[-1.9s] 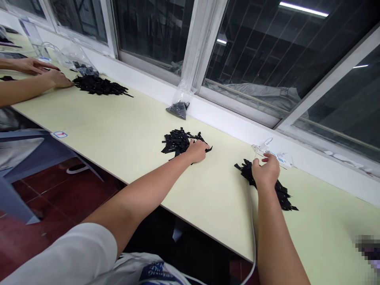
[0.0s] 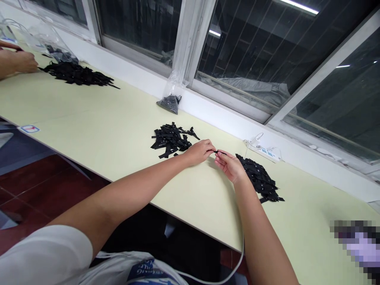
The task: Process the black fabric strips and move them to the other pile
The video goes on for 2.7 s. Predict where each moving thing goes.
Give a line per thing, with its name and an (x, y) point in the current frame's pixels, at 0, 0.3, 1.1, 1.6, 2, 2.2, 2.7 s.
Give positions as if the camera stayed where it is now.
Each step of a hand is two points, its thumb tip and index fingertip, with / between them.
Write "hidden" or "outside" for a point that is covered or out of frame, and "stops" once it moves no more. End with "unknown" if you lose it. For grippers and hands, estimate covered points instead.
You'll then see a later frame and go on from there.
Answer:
left hand: (213, 151)/(217, 153) (211, 151)/(215, 152) (210, 157)/(215, 158) (208, 156)/(213, 159) (209, 156)/(212, 160) (207, 155)/(211, 159) (208, 155)/(212, 156)
right hand: (218, 153)/(219, 151) (218, 152)/(218, 152) (214, 157)/(214, 153) (213, 157)/(211, 154) (212, 158)/(210, 155) (210, 157)/(210, 154) (213, 158)/(212, 157)

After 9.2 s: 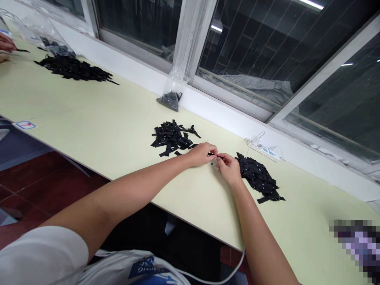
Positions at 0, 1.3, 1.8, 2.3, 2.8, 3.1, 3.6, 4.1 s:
small black button: (212, 164) (212, 164) (212, 163) (212, 164) (222, 159) hidden hidden hidden
right hand: (217, 158)/(216, 157) (217, 156)/(216, 156) (213, 164)/(212, 165) (213, 163)/(213, 165) (224, 159)/(222, 158) (231, 154)/(233, 153) (218, 156)/(222, 155) (218, 156)/(221, 156)

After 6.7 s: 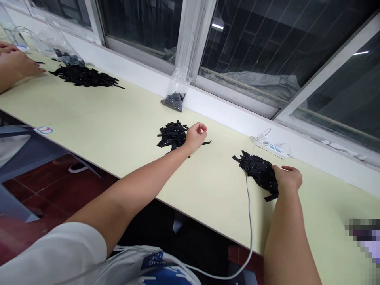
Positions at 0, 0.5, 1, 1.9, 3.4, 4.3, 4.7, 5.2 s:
black fabric strip: (206, 143) (206, 143) (206, 143) (216, 147) (220, 155) stops
left hand: (205, 134)/(206, 131) (203, 138)/(206, 134) (202, 138)/(205, 136) (214, 145)/(214, 148) (218, 155)/(221, 155) (217, 158)/(219, 163) (217, 155)/(220, 160) (216, 153)/(221, 153)

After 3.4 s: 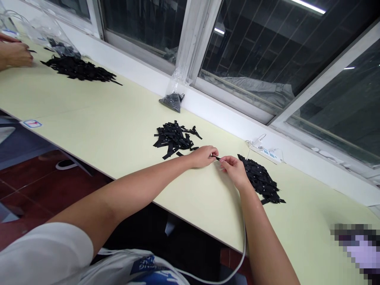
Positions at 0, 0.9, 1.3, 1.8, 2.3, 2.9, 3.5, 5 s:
black fabric strip: (217, 158) (216, 159) (215, 157) (217, 157) (215, 156) (213, 145) (219, 152) (225, 156)
small black button: hidden hidden hidden (215, 162) (215, 162) (205, 171) (220, 159) hidden
left hand: (215, 158)/(217, 158) (214, 161)/(216, 166) (213, 158)/(216, 163) (213, 156)/(217, 156) (217, 155)/(217, 154) (212, 147)/(215, 146) (217, 154)/(219, 154) (220, 159)/(222, 157)
right hand: (220, 160)/(220, 161) (216, 160)/(214, 160) (214, 159)/(214, 159) (220, 159)/(220, 159) (220, 158)/(219, 158) (208, 168)/(209, 167) (219, 158)/(219, 159) (222, 156)/(229, 154)

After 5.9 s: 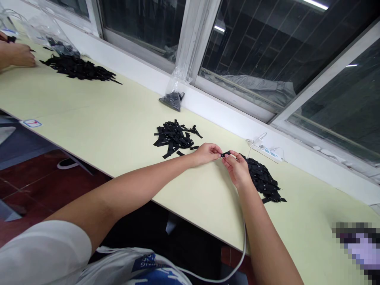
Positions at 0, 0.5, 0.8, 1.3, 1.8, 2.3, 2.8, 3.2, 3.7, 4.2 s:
black fabric strip: (224, 154) (225, 154) (225, 155) (225, 154) (225, 152) (215, 142) (217, 145) (217, 146) (227, 161) (224, 157)
left hand: (220, 157)/(222, 154) (221, 158)/(222, 154) (222, 157)/(222, 154) (222, 157)/(220, 154) (224, 154)/(222, 152) (215, 144)/(215, 144) (216, 148)/(216, 147) (217, 148)/(217, 148) (227, 162)/(225, 161) (224, 156)/(222, 155)
right hand: (226, 155)/(231, 152) (223, 156)/(229, 152) (222, 156)/(227, 152) (221, 154)/(227, 151) (224, 152)/(229, 151) (216, 161)/(212, 158) (218, 162)/(215, 163) (220, 163)/(218, 160) (225, 154)/(229, 152) (224, 153)/(228, 152)

